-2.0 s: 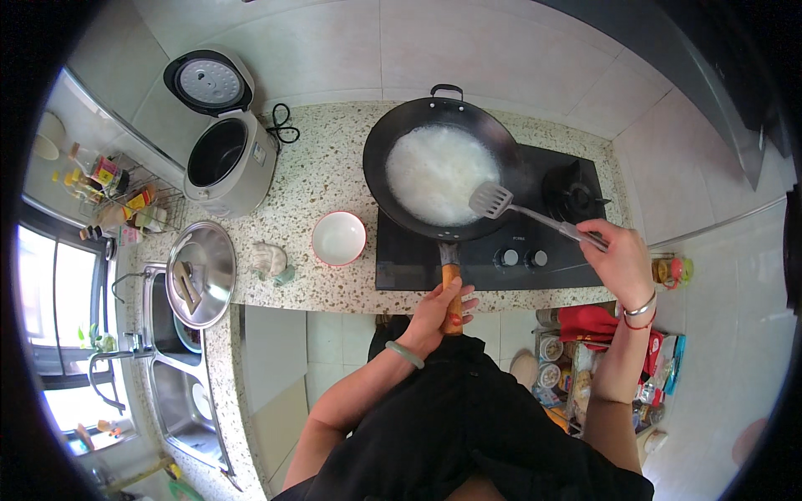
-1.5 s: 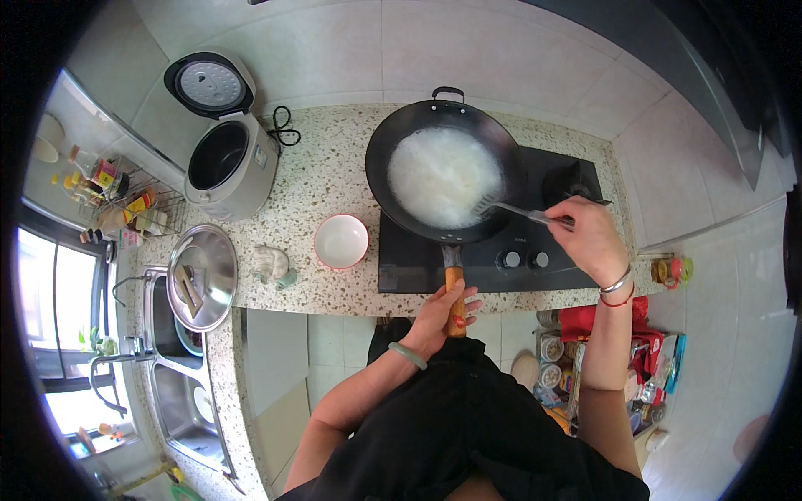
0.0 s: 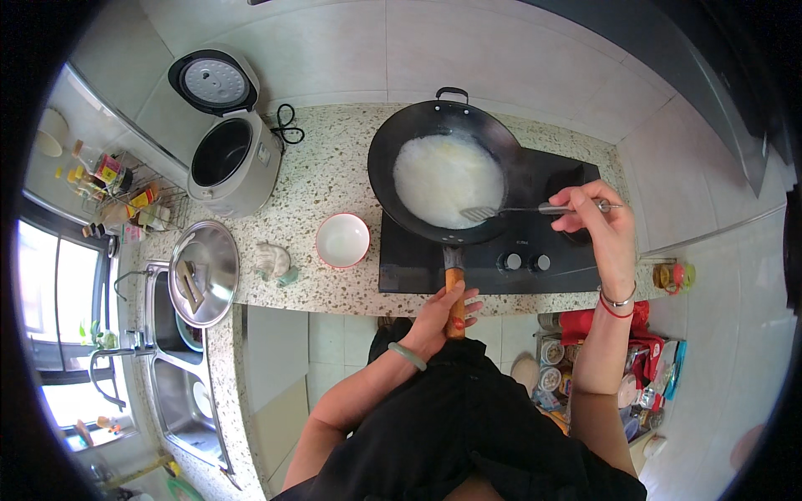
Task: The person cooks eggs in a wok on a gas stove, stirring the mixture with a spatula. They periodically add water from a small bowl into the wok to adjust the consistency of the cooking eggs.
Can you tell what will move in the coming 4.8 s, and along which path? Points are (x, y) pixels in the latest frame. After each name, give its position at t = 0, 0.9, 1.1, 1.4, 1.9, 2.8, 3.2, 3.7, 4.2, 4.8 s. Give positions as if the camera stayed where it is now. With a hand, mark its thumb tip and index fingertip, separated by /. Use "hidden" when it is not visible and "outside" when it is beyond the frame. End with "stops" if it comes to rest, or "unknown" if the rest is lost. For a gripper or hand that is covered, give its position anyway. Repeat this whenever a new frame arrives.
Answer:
slotted metal spatula: (526, 209) (467, 181) (465, 172) (490, 176) (542, 204) (491, 181) (478, 189) (536, 209) (492, 224) (464, 186)
right hand: (578, 190)/(569, 201) (501, 181)/(492, 187) (510, 175)/(501, 178) (542, 175)/(531, 175) (571, 194)/(568, 218) (521, 188)/(510, 202) (518, 197)/(505, 209) (575, 208)/(565, 221) (523, 213)/(512, 222) (502, 189)/(491, 198)

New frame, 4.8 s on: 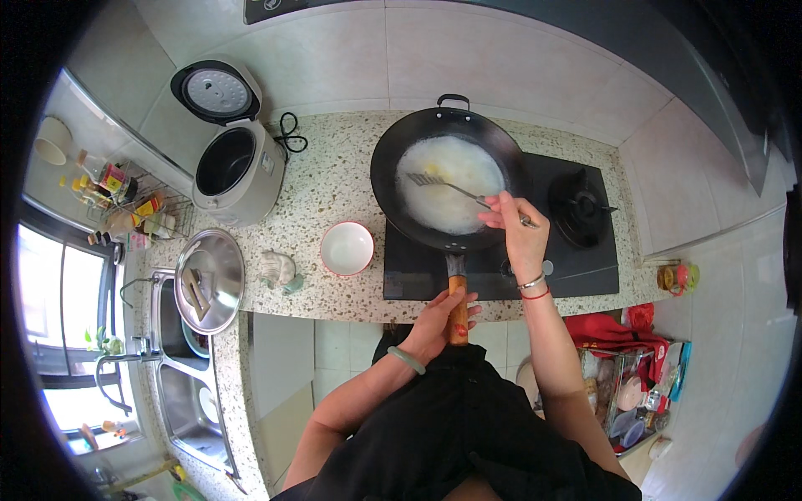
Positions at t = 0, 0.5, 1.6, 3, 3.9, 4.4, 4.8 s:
slotted metal spatula: (466, 194) (487, 195) (481, 191) (512, 203) (545, 226) (532, 229) (526, 227)
right hand: (503, 196)/(493, 206) (516, 199)/(508, 208) (503, 195)/(497, 203) (554, 214)/(537, 201) (600, 273)/(594, 259) (576, 268)/(576, 249) (559, 263)/(561, 246)

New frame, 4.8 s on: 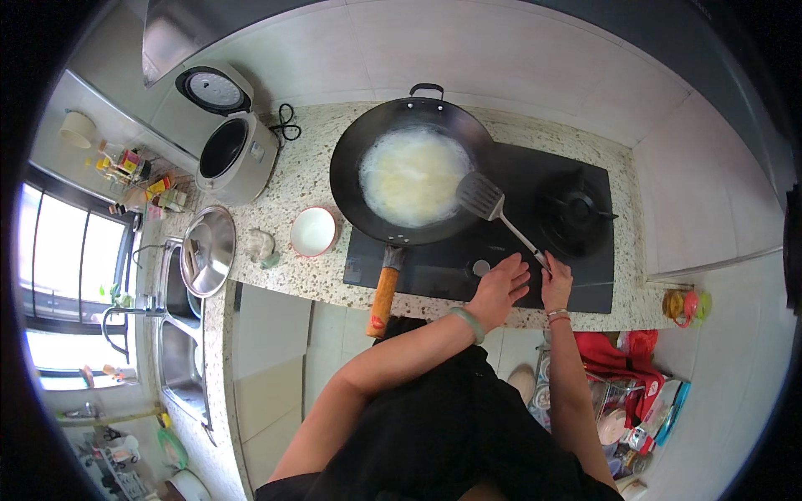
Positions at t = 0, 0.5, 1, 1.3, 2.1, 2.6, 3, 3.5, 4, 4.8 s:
small white bowl with red rim: (313, 232) (313, 232) (313, 232) (331, 230) (296, 212) (313, 165) (355, 160) (365, 152) (369, 147) (301, 161)
left hand: (514, 257)/(517, 256) (451, 226)/(465, 213) (299, 220)/(302, 209) (299, 226)/(292, 223) (272, 213)/(277, 204) (293, 166)/(296, 154) (341, 160)/(335, 142) (364, 159)/(352, 132) (370, 165)/(358, 129) (285, 185)/(274, 162)
right hand: (544, 271)/(547, 251) (517, 224)/(506, 213) (332, 224)/(344, 215) (348, 229)/(365, 223) (320, 215)/(320, 218) (336, 185)/(336, 178) (374, 186)/(366, 185) (368, 182)/(356, 185) (367, 181)/(359, 179) (312, 184)/(310, 184)

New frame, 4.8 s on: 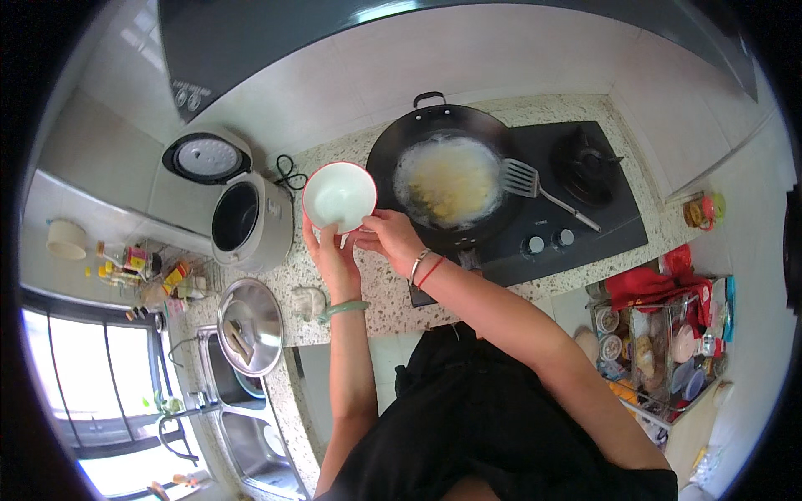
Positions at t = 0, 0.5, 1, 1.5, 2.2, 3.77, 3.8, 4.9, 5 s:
slotted metal spatula: (550, 198) (550, 198) (550, 198) (550, 198) (550, 198) (534, 183) (533, 184) (490, 195) (483, 191)
small white bowl with red rim: (340, 198) (357, 261) (367, 262) (362, 261) (355, 263) stops
left hand: (334, 226)/(310, 208) (350, 282)/(338, 267) (362, 285)/(349, 271) (335, 272)/(320, 270) (445, 267)/(428, 254) (477, 270)/(479, 266) (479, 269)/(482, 266) (484, 271)/(491, 273) (484, 271)/(491, 274)
right hand: (362, 217)/(356, 218) (372, 276)/(368, 276) (383, 276)/(380, 273) (385, 260)/(383, 262) (557, 197)/(551, 194) (593, 217)/(581, 188) (593, 215)/(581, 185) (525, 203)/(526, 198) (519, 202)/(520, 192)

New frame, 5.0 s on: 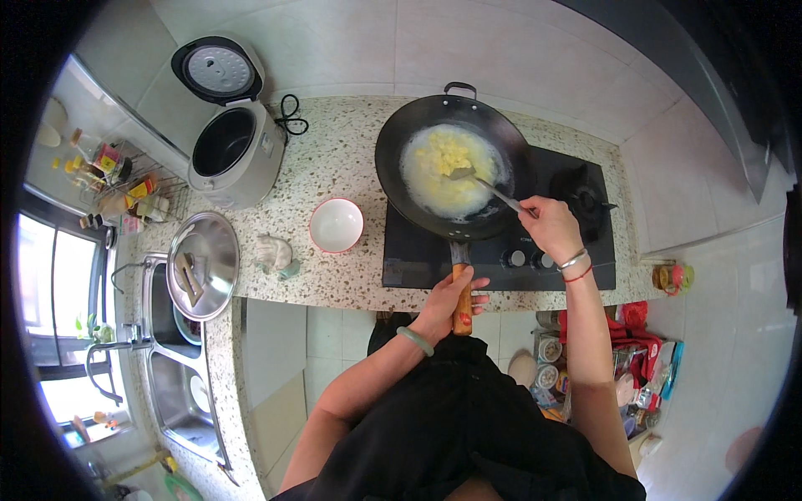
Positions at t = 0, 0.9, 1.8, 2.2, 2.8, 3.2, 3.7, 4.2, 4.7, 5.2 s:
slotted metal spatula: (494, 192) (541, 205) (478, 180) (539, 189) (512, 185) (520, 179) (505, 193) (510, 189) (496, 194) (502, 178)
right hand: (523, 213)/(526, 205) (578, 224)/(578, 217) (510, 201)/(511, 198) (574, 219)/(576, 207) (536, 211)/(538, 199) (553, 212)/(554, 199) (536, 219)/(535, 208) (544, 218)/(546, 206) (528, 212)/(528, 207) (536, 198)/(538, 194)

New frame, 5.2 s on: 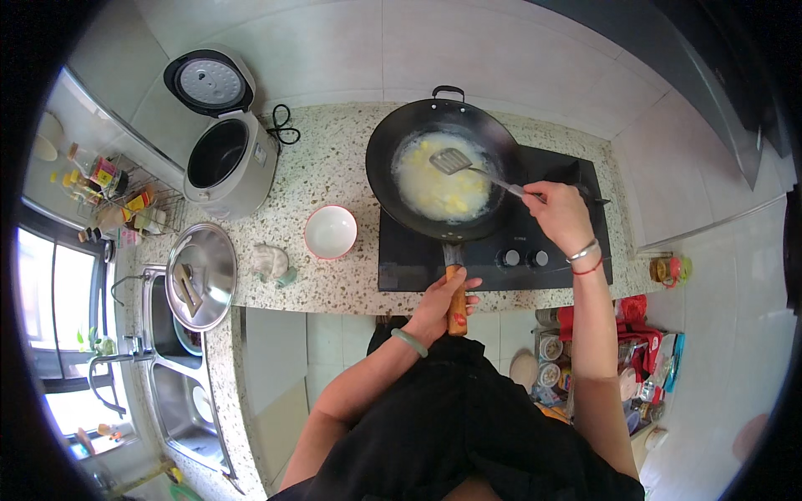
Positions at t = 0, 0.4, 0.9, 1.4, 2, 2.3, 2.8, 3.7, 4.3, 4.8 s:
slotted metal spatula: (491, 178) (476, 178) (497, 195) (535, 210) (492, 201) (479, 191) (502, 182) (484, 175) (497, 180) (503, 200)
right hand: (527, 197)/(529, 192) (512, 196)/(512, 192) (545, 235)/(537, 220) (580, 234)/(583, 226) (524, 215)/(528, 216) (509, 210)/(512, 209) (542, 221)/(541, 207) (520, 205)/(525, 196) (536, 221)/(536, 207) (538, 243)/(536, 227)

